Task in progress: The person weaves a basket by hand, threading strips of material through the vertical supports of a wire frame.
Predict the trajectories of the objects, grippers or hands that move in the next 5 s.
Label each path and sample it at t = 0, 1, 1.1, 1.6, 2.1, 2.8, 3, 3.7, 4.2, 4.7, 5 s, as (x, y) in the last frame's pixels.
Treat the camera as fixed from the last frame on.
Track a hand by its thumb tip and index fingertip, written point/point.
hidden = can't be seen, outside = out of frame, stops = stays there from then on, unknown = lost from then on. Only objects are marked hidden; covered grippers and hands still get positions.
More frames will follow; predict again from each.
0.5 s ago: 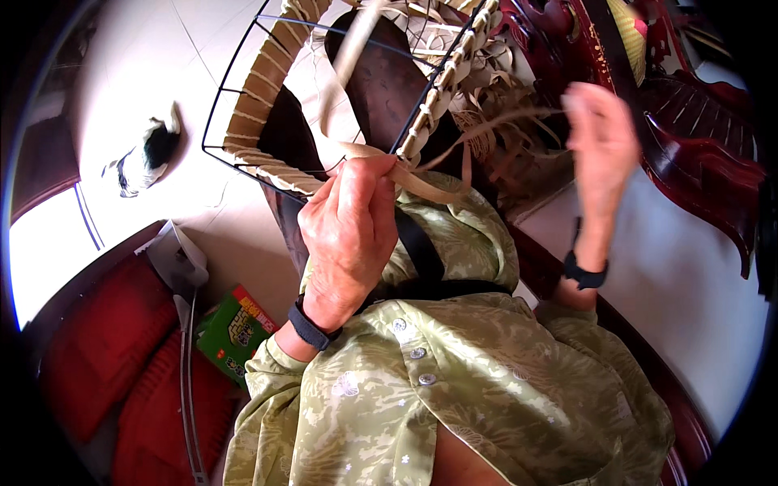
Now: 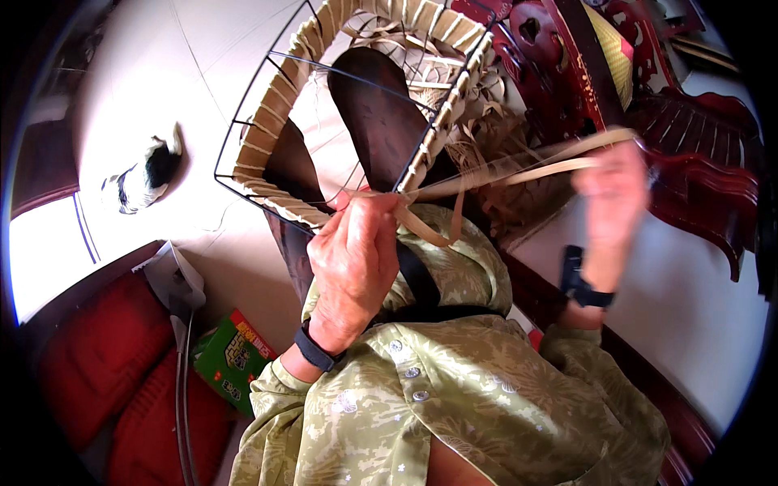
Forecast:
partly woven wire basket frame: (355, 107) (333, 127) (334, 125) (334, 123) (339, 120) (348, 118) (349, 119) (345, 122) (348, 126) stops
long tan weaving strip: (511, 173) (423, 180) (409, 173) (404, 175) (409, 175) (429, 98) (423, 103) (428, 123) (435, 160) (432, 223) (480, 258)
left hand: (385, 214)/(389, 202) (410, 204)/(384, 192) (409, 201)/(378, 189) (403, 202)/(391, 186) (402, 198)/(389, 177) (400, 200)/(391, 191) (399, 201)/(391, 191) (398, 202)/(389, 187) (396, 222)/(386, 214) (397, 215)/(383, 210) (402, 214)/(387, 198)
right hand: (619, 155)/(609, 164) (387, 168)/(401, 161) (376, 156)/(385, 147) (362, 157)/(377, 152) (372, 151)/(392, 142) (460, 14)/(466, 9) (566, 38)/(568, 31) (412, 179)/(406, 171) (418, 214)/(426, 209) (453, 254)/(467, 244) (546, 332)/(559, 332)

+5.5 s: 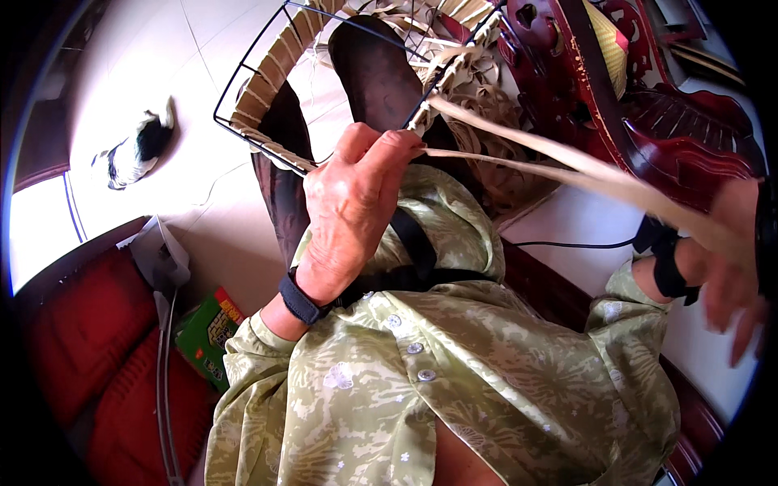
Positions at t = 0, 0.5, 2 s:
partly woven wire basket frame: (353, 73) (349, 75) (360, 55)
long tan weaving strip: (583, 176) (604, 143) (419, 213)

